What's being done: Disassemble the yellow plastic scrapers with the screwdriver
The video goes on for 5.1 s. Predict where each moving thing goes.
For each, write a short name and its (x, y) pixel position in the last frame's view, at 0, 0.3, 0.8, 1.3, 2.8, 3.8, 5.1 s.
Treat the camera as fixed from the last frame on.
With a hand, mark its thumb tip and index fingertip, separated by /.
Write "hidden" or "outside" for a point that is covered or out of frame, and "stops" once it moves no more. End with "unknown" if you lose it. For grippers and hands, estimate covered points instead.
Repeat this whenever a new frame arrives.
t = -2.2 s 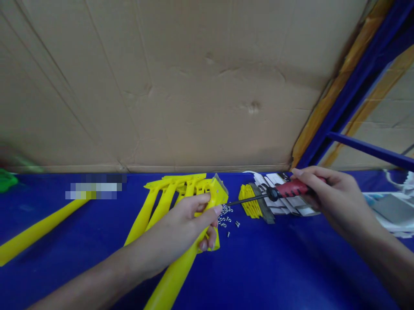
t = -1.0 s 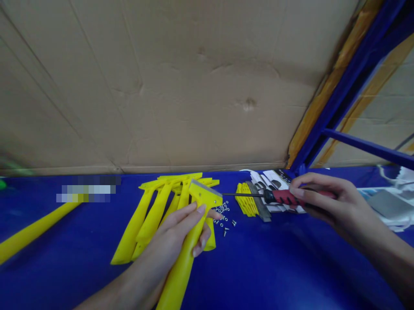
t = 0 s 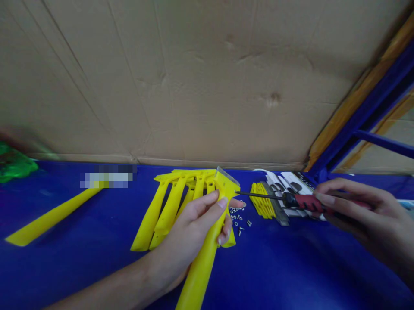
red and black screwdriver: (300, 201) (300, 201) (299, 200) (296, 201) (301, 196) (310, 194) (314, 196)
yellow plastic scraper: (206, 251) (205, 253) (207, 245) (208, 243) (219, 250) (217, 257) (212, 252)
yellow blade clamp plate: (226, 183) (227, 183) (226, 183) (227, 178) (235, 187) stops
metal scraper blade: (228, 177) (229, 176) (229, 176) (230, 172) (237, 180) (238, 185) (236, 184)
left hand: (231, 196)/(242, 206) (232, 196)/(241, 206) (231, 196)/(240, 204) (238, 193)/(238, 201) (251, 205)/(243, 209) (248, 207)/(245, 211) (241, 202)/(246, 214)
right hand: (316, 196)/(315, 196) (316, 195)/(316, 196) (319, 190)/(316, 195) (315, 185)/(314, 203) (342, 181)/(331, 170) (344, 185)/(341, 172) (345, 192)/(345, 177)

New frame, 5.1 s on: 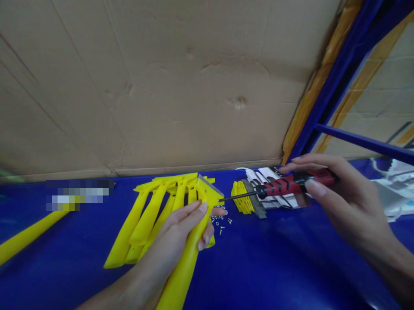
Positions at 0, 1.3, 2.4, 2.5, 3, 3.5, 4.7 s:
red and black screwdriver: (274, 188) (292, 177) (284, 193) (282, 197) (269, 204) (290, 187) (300, 182)
yellow plastic scraper: (186, 256) (197, 233) (193, 227) (195, 228) (200, 227) (184, 211) (223, 182)
yellow blade clamp plate: (208, 190) (234, 211) (233, 212) (237, 212) (245, 209) (260, 192) (270, 182)
metal scraper blade: (211, 185) (242, 208) (241, 210) (246, 211) (252, 213) (268, 190) (277, 199)
left hand: (214, 202)/(223, 213) (217, 222)/(228, 209) (200, 226)/(228, 215) (203, 225)/(234, 213) (202, 231)/(238, 214) (187, 213)/(223, 203) (232, 177)/(277, 175)
right hand: (296, 181)/(296, 167) (303, 164)/(309, 164) (265, 198)/(261, 195) (252, 204)/(254, 204) (241, 217)/(251, 219) (256, 198)/(265, 189) (267, 187)/(275, 187)

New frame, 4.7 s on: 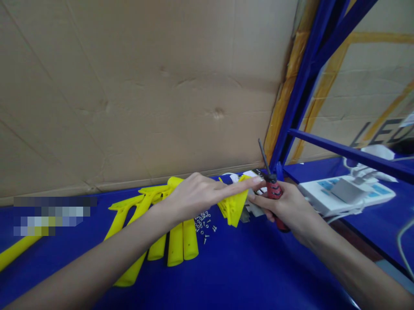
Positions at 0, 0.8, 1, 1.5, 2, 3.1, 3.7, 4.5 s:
red and black screwdriver: (274, 187) (276, 183) (256, 188) (238, 196) (241, 201) (164, 218) (161, 230) hidden
yellow plastic scraper: (204, 192) (192, 193) (190, 193) (173, 200) (165, 210) (151, 223) stops
yellow plastic scraper: (19, 248) (19, 248) (19, 248) (19, 248) (19, 248) (19, 248) outside (43, 237)
black and white packaging card: (56, 214) (56, 214) (56, 214) (56, 214) (56, 214) (56, 214) (56, 221) (199, 202)
right hand: (245, 194)/(254, 192) (255, 189)/(254, 186) (247, 198)/(248, 201) (243, 203)/(243, 209) (229, 210)/(231, 203) (147, 223)/(167, 198) (136, 238)/(168, 204) unknown

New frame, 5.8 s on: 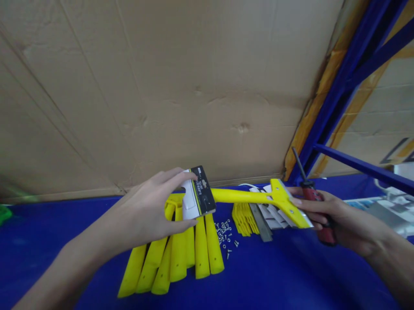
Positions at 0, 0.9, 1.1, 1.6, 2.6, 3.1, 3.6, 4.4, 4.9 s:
red and black screwdriver: (312, 198) (354, 189) (333, 195) (275, 215) (275, 211) (272, 213) (273, 205) (263, 195) (256, 193)
yellow plastic scraper: (254, 197) (297, 167) (279, 181) (198, 223) (185, 227) (184, 225) (184, 230) (192, 237) (192, 233)
black and white packaging card: (198, 194) (284, 198) hidden hidden hidden hidden hidden hidden hidden
left hand: (192, 216)/(194, 177) (296, 221)/(276, 190) (272, 198)/(265, 190) (206, 227)/(215, 212) (199, 225)/(210, 217) (196, 220)/(205, 214) (193, 225)/(202, 222) (201, 238)/(211, 231) (200, 235)/(208, 230)
right hand: (287, 198)/(282, 195) (321, 182)/(317, 180) (304, 193)/(296, 187) (263, 221)/(262, 199) (281, 207)/(284, 203) (272, 209)/(275, 202) (276, 208)/(276, 192) (267, 191)/(260, 184) (259, 190)/(251, 176)

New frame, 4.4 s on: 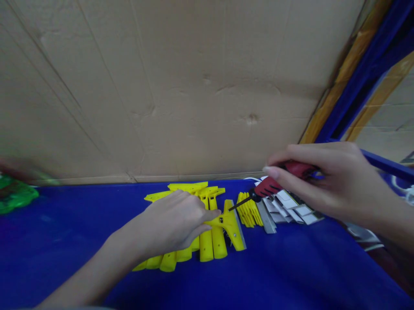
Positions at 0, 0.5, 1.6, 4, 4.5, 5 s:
red and black screwdriver: (270, 185) (263, 183) (260, 185) (256, 179) (266, 186) (275, 169)
yellow plastic scraper: (197, 223) (197, 220) (197, 222) hidden hidden (204, 214)
right hand: (273, 181)/(267, 174) (265, 180)/(258, 166) (261, 181)/(248, 169) (244, 186)/(252, 173) (257, 178)/(264, 173) (272, 162)/(279, 156)

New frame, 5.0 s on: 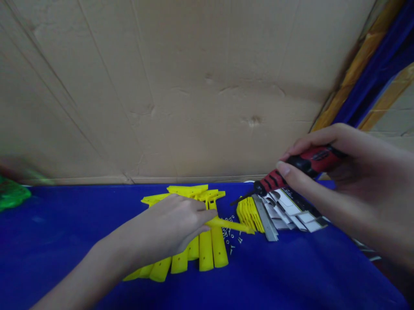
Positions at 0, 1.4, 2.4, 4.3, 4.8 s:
red and black screwdriver: (282, 177) (275, 184) (283, 185) hidden (286, 213)
yellow plastic scraper: (204, 220) (195, 218) (198, 212) (191, 217) (174, 255)
left hand: (210, 221)/(214, 220) (212, 216)/(213, 221) (200, 211)/(209, 207) (189, 217)/(207, 205) (213, 237)/(217, 211)

